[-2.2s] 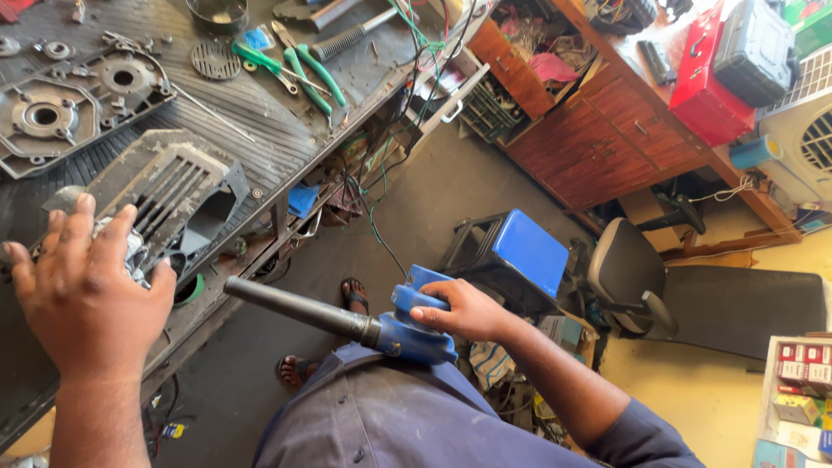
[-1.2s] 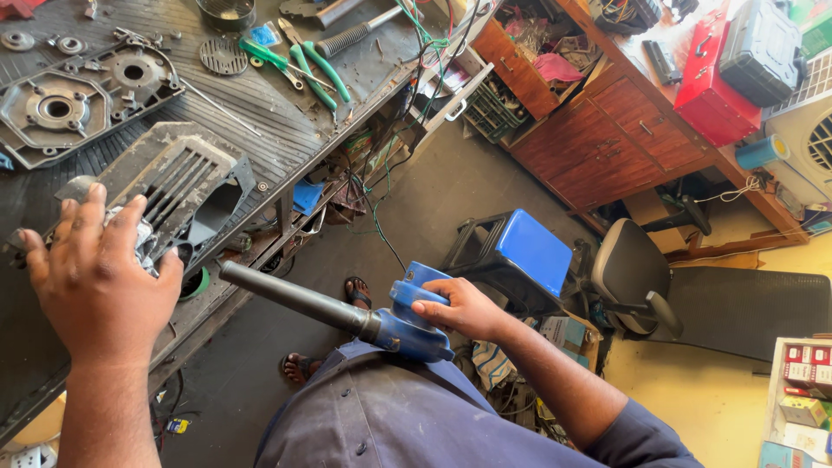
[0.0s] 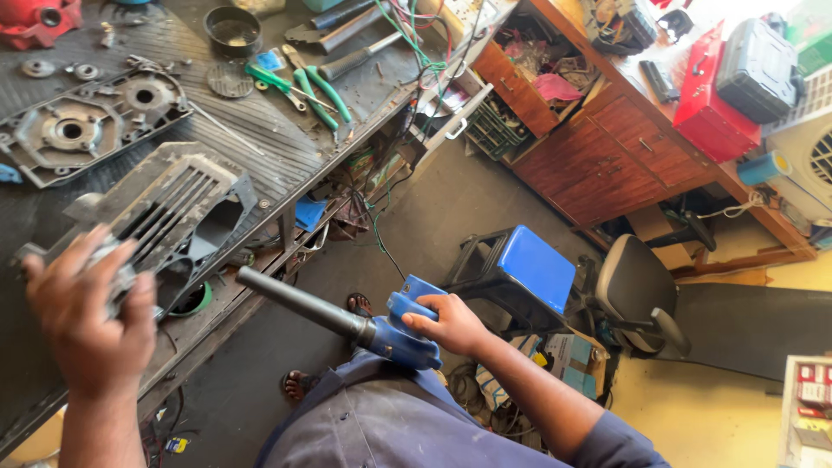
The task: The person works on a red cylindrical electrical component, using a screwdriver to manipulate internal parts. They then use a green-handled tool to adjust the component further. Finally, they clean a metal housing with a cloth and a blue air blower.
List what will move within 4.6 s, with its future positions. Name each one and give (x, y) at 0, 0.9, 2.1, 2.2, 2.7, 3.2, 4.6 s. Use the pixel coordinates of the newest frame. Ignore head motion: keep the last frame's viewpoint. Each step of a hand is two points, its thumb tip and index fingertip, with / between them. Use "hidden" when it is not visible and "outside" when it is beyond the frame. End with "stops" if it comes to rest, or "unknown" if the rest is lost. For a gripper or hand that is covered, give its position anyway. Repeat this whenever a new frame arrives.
blue air blower: (402, 333) (392, 343) (394, 331) (397, 328) (400, 320) (389, 325) (383, 319)
patterned grey cloth: (117, 270) (100, 302) (102, 295) (104, 294) (108, 299) (103, 299) (118, 319)
left hand: (155, 272)/(134, 251) (139, 302)/(122, 288) (146, 298)/(127, 281) (147, 298)/(129, 282) (146, 299)/(128, 283) (146, 299)/(129, 283) (125, 331)/(106, 299)
right hand: (403, 321)/(416, 321) (398, 334)/(413, 329) (408, 300)/(416, 319) (410, 297)/(418, 317) (411, 293)/(419, 311) (396, 303)/(407, 318) (390, 287)/(404, 308)

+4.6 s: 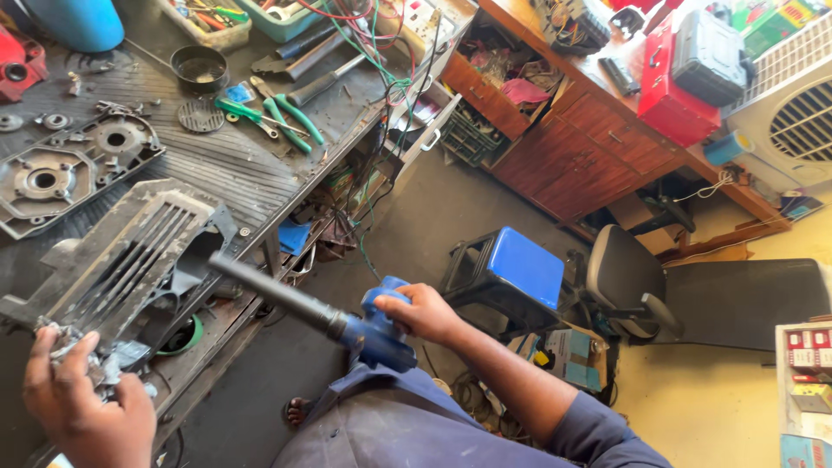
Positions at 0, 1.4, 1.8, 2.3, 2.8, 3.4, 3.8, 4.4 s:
blue air blower: (374, 333) (373, 343) (384, 342) (392, 327) (424, 266) (515, 39) outside outside
patterned grey cloth: (104, 363) (108, 365) (205, 372) (230, 363) (238, 367) (312, 259) (336, 234) (316, 236)
left hand: (113, 373)/(91, 344) (121, 377)/(91, 339) (216, 367)/(148, 342) (235, 365)/(147, 347) (249, 370)/(226, 348) (301, 249)/(289, 253) (319, 245)/(299, 228) (313, 250)/(292, 238)
right hand: (378, 301)/(394, 320) (373, 325)/(385, 324) (382, 325)/(388, 323) (396, 305)/(410, 314) (435, 255)/(441, 244) (529, 30)/(538, 38) outside unknown

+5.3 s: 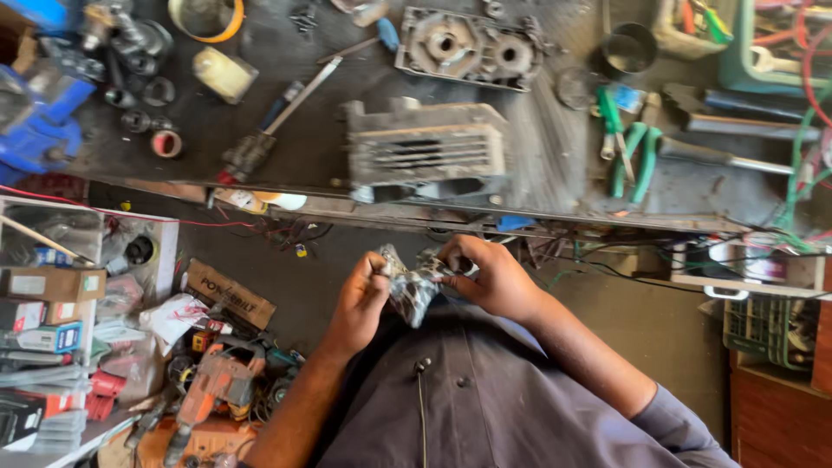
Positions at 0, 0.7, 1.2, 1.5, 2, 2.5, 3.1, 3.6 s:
patterned grey cloth: (413, 282) (397, 213) (396, 226) (384, 240) (383, 221) (400, 229) (407, 228) hidden
slotted metal housing: (426, 151) (418, 147) (421, 151) (415, 150) (404, 149) (435, 148) (416, 153) (422, 152)
left hand: (383, 272)/(387, 272) (387, 200)/(390, 202) (383, 215)/(392, 211) (396, 250)/(393, 234) (409, 240)/(387, 250) (411, 204)/(395, 209) (406, 217)/(396, 216) (401, 205)/(400, 210)
right hand: (441, 282)/(445, 261) (392, 142)/(409, 98) (391, 141)/(407, 100) (385, 144)/(407, 99) (380, 149)/(403, 101) (380, 140)/(408, 109) (382, 157)/(418, 95) (381, 149)/(421, 85)

